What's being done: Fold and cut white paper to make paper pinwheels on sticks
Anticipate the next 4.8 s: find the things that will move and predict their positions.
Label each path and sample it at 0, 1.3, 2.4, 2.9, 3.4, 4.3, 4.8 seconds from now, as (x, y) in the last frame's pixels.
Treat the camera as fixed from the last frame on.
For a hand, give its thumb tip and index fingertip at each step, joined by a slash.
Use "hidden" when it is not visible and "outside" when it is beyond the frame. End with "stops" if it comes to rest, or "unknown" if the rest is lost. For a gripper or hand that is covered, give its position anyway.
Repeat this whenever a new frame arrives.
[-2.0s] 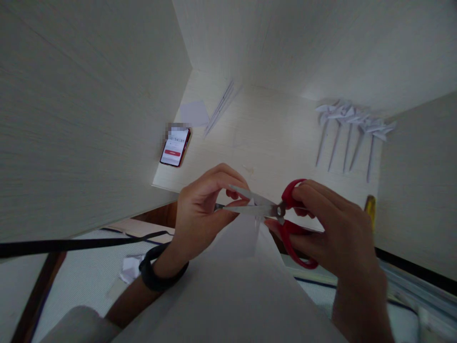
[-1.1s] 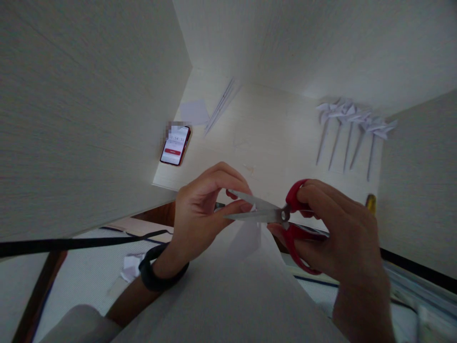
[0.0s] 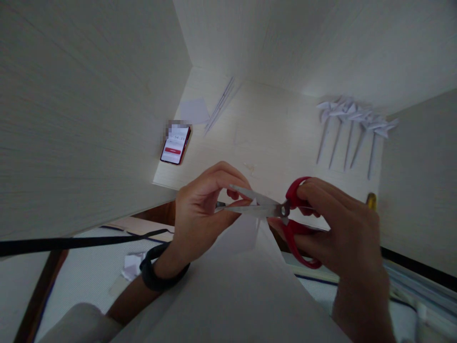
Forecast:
right hand: (277, 210)/(295, 214) (278, 215)/(293, 214) (281, 210)/(295, 214) (275, 216)/(296, 215) (281, 213)/(294, 214) (287, 218)/(295, 215) (280, 214)/(292, 213)

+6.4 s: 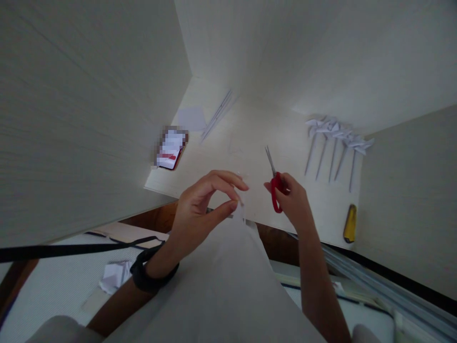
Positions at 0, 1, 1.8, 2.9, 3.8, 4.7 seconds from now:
red-handled scissors: (275, 179) (257, 176) (257, 181) stops
white paper square with slits: (234, 229) (240, 220) (237, 209) (247, 218) (243, 220) (240, 228)
left hand: (242, 200)/(242, 203) (239, 188)/(241, 184) (240, 195)/(239, 187) (246, 204)/(247, 195) (244, 201)/(242, 192) (241, 205)/(234, 196)
right hand: (267, 181)/(273, 186) (259, 179)/(260, 175) (247, 198)/(239, 194) (249, 194)/(249, 199) (257, 204)/(255, 206) (264, 202)/(268, 207)

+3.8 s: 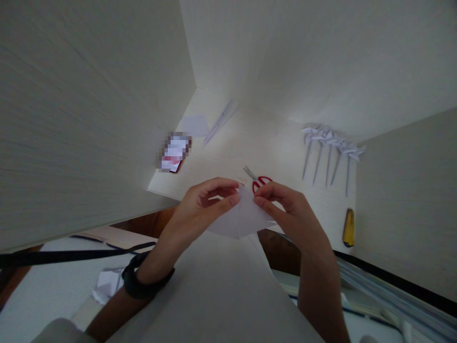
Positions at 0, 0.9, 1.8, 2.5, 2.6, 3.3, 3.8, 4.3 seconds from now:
white paper square with slits: (241, 213) (238, 220) (235, 231) (246, 219) (251, 218) (193, 286) (202, 279) (218, 265)
left hand: (242, 194)/(240, 187) (239, 199)/(233, 191) (250, 204)/(245, 203) (247, 202)/(245, 188) (251, 208)/(248, 198) (210, 240)/(207, 256) (218, 229)/(217, 243) (232, 221)/(234, 231)
right hand: (254, 199)/(253, 202) (261, 197)/(263, 202) (256, 202)/(256, 203) (267, 203)/(268, 205) (267, 206)/(267, 207) (214, 242)/(206, 254) (227, 238)/(213, 251) (237, 227)/(229, 232)

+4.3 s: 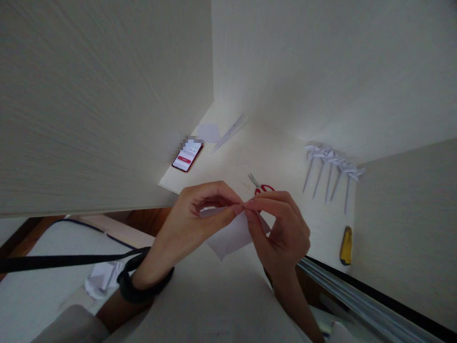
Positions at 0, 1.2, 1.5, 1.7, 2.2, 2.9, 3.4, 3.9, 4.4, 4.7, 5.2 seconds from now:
white paper square with slits: (233, 233) (240, 244) (240, 240) (240, 242) (242, 246) (244, 247) (240, 253) (240, 245) (245, 245) (244, 244) (240, 235)
left hand: (244, 204)/(247, 210) (250, 216)/(248, 219) (249, 217)/(249, 222) (250, 218)/(251, 221) (256, 223)/(256, 211) (260, 225)/(256, 205) (256, 228)/(253, 207) (256, 228)/(255, 206) (253, 226)/(252, 205) (255, 227)/(252, 204) (251, 222)/(251, 214)
right hand: (248, 209)/(244, 208) (260, 214)/(254, 210) (261, 222)/(257, 224) (258, 219)/(257, 220) (257, 219)/(256, 223) (257, 219)/(257, 225) (253, 225)/(254, 231) (254, 225)/(257, 230) stops

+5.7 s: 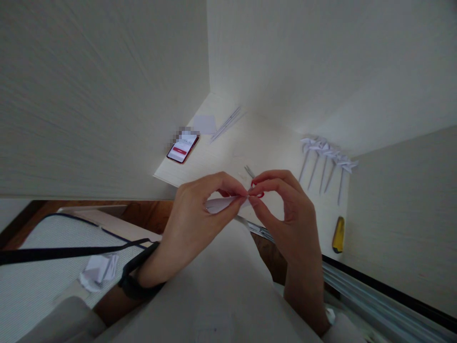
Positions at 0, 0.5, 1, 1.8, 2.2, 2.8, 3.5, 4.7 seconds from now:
red-handled scissors: (254, 179) (254, 179) (254, 179) (254, 179) (254, 179) (254, 179) (254, 179) (291, 174)
white paper square with slits: (225, 205) (229, 206) (229, 206) (244, 235) (247, 244) (249, 233) (233, 217) (235, 222)
left hand: (241, 195)/(246, 197) (246, 195)/(251, 198) (245, 196)/(248, 199) (257, 211)/(253, 206) (260, 213)/(257, 198) (262, 199)/(259, 195) (267, 195)/(259, 196) (258, 195)/(258, 201)
right hand: (253, 196)/(250, 197) (255, 196)/(256, 199) (258, 199)/(256, 200) (253, 212)/(255, 211) (254, 210)/(256, 213) (260, 193)/(261, 198) (263, 194)/(264, 189) (271, 194)/(279, 184)

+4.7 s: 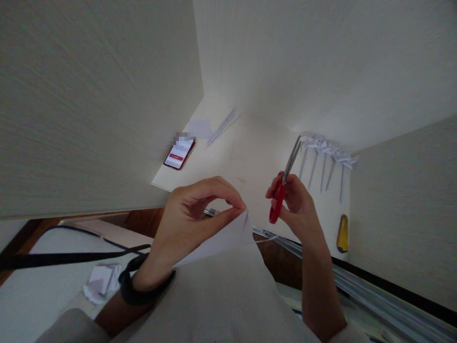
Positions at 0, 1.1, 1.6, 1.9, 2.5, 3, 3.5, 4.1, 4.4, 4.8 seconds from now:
red-handled scissors: (283, 181) (268, 222) (268, 220) (270, 219) (271, 220) (272, 220) (272, 221) hidden hidden (291, 243)
white paper square with slits: (225, 238) (220, 247) (221, 246) (223, 247) (222, 250) (221, 253) (221, 252) (225, 242) (226, 245) (230, 247)
left hand: (249, 207)/(249, 214) (232, 208)/(236, 219) (236, 209)/(238, 215) (234, 208)/(241, 214) (231, 208)/(238, 214) (233, 209)/(239, 218) (236, 208)/(240, 216) (239, 204)/(242, 212) (239, 206)/(241, 210) (243, 208)/(239, 212)
right hand: (268, 200)/(275, 188) (278, 220)/(282, 221) (279, 218)/(284, 224) (282, 218)/(285, 224) (279, 215)/(283, 221) (279, 216)/(284, 225) (278, 219)/(281, 218) (282, 230)/(268, 218) (258, 234)/(244, 219) (252, 243)/(236, 234)

